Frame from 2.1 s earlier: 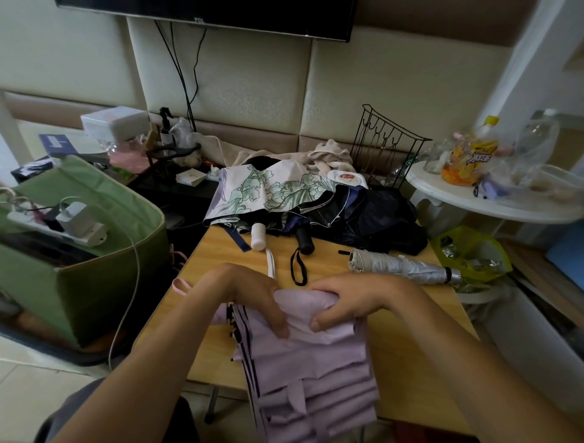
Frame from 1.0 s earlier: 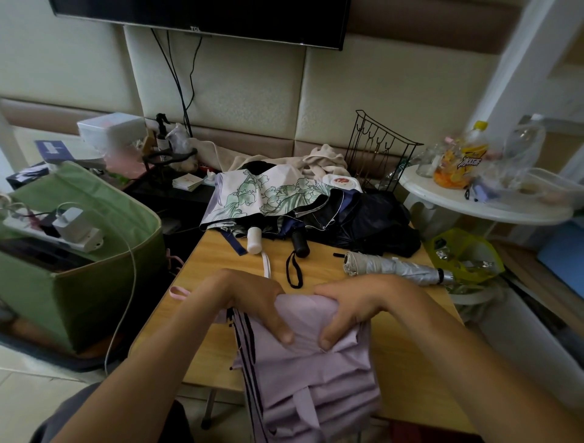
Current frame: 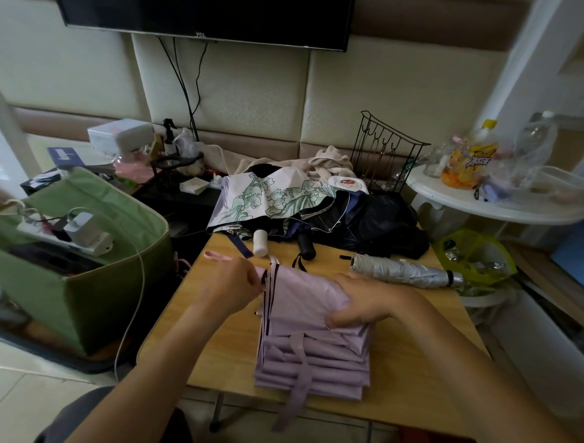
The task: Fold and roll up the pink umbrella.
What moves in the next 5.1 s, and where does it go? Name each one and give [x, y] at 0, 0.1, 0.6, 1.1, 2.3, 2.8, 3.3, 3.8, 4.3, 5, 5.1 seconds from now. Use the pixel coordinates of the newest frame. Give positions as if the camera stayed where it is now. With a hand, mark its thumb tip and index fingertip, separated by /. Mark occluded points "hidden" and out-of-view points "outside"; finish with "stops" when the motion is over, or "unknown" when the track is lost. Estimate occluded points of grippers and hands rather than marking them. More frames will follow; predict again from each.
pink folding umbrella: [308, 324] [308, 325] [307, 326] [306, 326] [310, 322] [312, 319] [312, 312] [310, 310] [312, 300] [308, 299] [307, 299]
left hand: [252, 282]/[252, 290] [244, 305]/[249, 308] [255, 297]/[260, 298] [264, 281]/[255, 262] [302, 306]/[306, 276] [303, 301]/[303, 279] [291, 306]/[289, 282] [304, 319]/[299, 297] [296, 303]/[291, 282] [302, 309]/[285, 283] [297, 304]/[284, 285]
right hand: [326, 326]/[331, 282] [325, 323]/[323, 273] [326, 320]/[314, 271] [324, 323]/[314, 271] [332, 326]/[330, 286] [329, 316]/[331, 289] [329, 298]/[325, 266] [335, 293]/[329, 272] [334, 294]/[332, 271] [335, 299]/[331, 282] [336, 301]/[332, 282]

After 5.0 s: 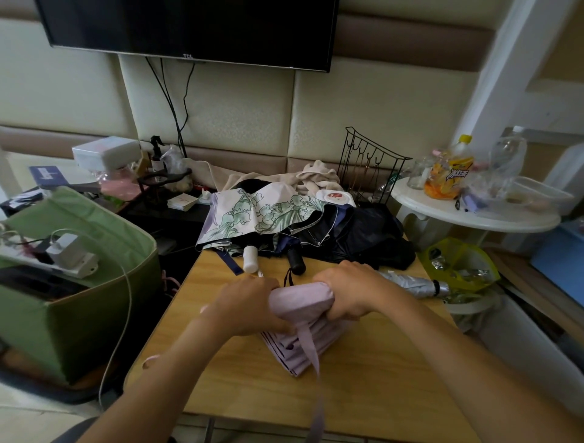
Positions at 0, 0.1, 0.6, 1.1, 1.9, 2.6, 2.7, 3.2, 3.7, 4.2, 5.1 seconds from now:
pink folding umbrella: [299, 315] [298, 315] [292, 314] [300, 318] [289, 315] [291, 318] [292, 316] [291, 305] [291, 306] [287, 290] [281, 283]
left hand: [294, 326]/[276, 300] [289, 321]/[276, 301] [286, 332]/[270, 325] [315, 313]/[290, 308] [281, 332]/[285, 321] [285, 322]/[282, 298] [287, 318]/[285, 294] [281, 325]/[273, 309] [285, 305]/[272, 297] [287, 313]/[264, 312] [268, 296]/[258, 291]
right hand: [326, 314]/[321, 297] [327, 315]/[322, 297] [328, 296]/[312, 274] [327, 321]/[320, 302] [318, 306]/[306, 282] [315, 344]/[302, 294] [311, 343]/[295, 291] [315, 303]/[305, 286] [314, 306]/[310, 291] [338, 301]/[337, 254] [297, 291]/[299, 308]

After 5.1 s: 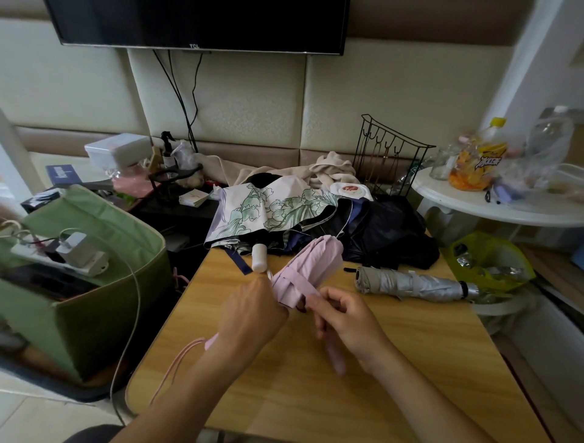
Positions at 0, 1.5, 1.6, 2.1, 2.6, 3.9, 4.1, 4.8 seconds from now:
pink folding umbrella: [290, 285] [308, 306] [308, 302] [310, 294] [298, 293] [300, 306] [298, 308] [303, 311]
left hand: [277, 299]/[266, 293] [325, 329]/[321, 339] [322, 307]/[315, 317] [312, 316]/[298, 302] [311, 314]/[303, 302] [326, 310]/[312, 302] [316, 313]/[308, 313] [322, 316]/[319, 311]
right hand: [306, 296]/[309, 314] [322, 291]/[325, 303] [324, 289]/[322, 299] [319, 286]/[318, 298] [325, 290]/[325, 308] [324, 295]/[320, 304] [324, 294]/[324, 302] [325, 292]/[329, 304]

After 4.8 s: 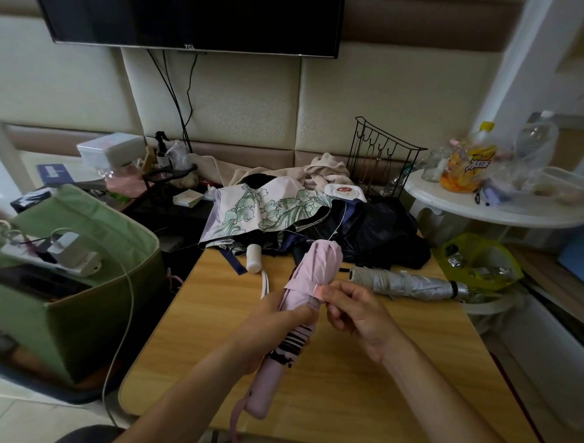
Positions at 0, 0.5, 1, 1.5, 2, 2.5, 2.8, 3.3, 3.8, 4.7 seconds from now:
pink folding umbrella: [297, 311] [297, 310] [300, 311] [296, 310] [291, 308] [294, 325] [306, 340] [291, 337] stops
left hand: [316, 315]/[312, 310] [317, 313]/[314, 310] [318, 318]/[319, 311] [313, 316]/[312, 314] [303, 310]/[287, 291] [307, 342]/[298, 318] [296, 361]/[307, 322] [286, 350]/[297, 325] [283, 346]/[290, 323] [282, 359]/[284, 293]
right hand: [318, 291]/[323, 303] [315, 294]/[322, 311] [314, 289]/[323, 319] [330, 278]/[319, 310] [318, 303]/[310, 313] [342, 275]/[313, 262] [326, 286]/[307, 273] [303, 340]/[297, 304] [311, 324]/[306, 316] [298, 354]/[293, 309]

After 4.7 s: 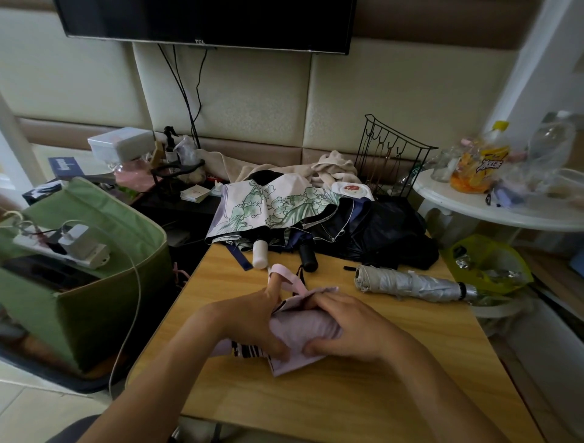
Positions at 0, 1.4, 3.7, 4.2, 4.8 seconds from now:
pink folding umbrella: [297, 333] [302, 325] [325, 361] [322, 371] [320, 361]
left hand: [288, 356]/[290, 290] [306, 338]/[307, 299] [229, 236]/[251, 264] [287, 287]/[292, 304] [312, 343]/[309, 313]
right hand: [303, 350]/[299, 306] [303, 357]/[301, 307] [341, 347]/[326, 328] [326, 362]/[322, 340] [319, 352]/[327, 324]

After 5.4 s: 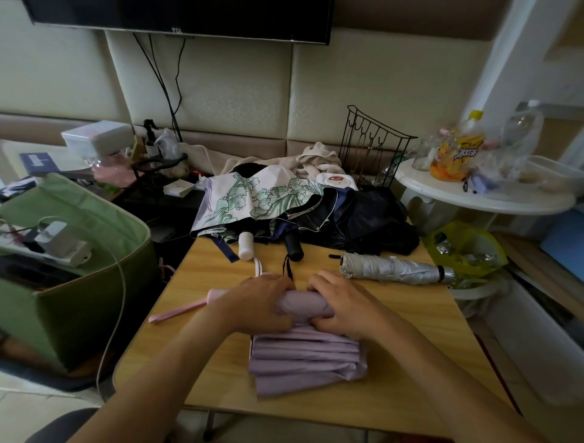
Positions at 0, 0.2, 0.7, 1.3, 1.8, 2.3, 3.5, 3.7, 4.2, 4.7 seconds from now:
pink folding umbrella: [303, 333] [299, 329] [299, 335] [301, 346] [298, 342] [297, 325] [292, 330] [286, 317] [289, 300] [290, 294]
left hand: [293, 318]/[290, 293] [284, 315]/[290, 288] [298, 322]/[295, 290] [283, 348]/[296, 305] [263, 346]/[276, 298] [269, 314]/[271, 291] [286, 337]/[292, 310] [280, 324]/[282, 301] [286, 312]/[286, 302] [292, 299]/[292, 298]
right hand: [312, 319]/[312, 296] [310, 315]/[312, 293] [304, 303]/[306, 303] [309, 309]/[307, 311] [311, 303]/[308, 307] [305, 300]/[318, 310] [310, 330]/[304, 306] [296, 322]/[303, 284] [353, 262]/[318, 262] [353, 250]/[297, 272]

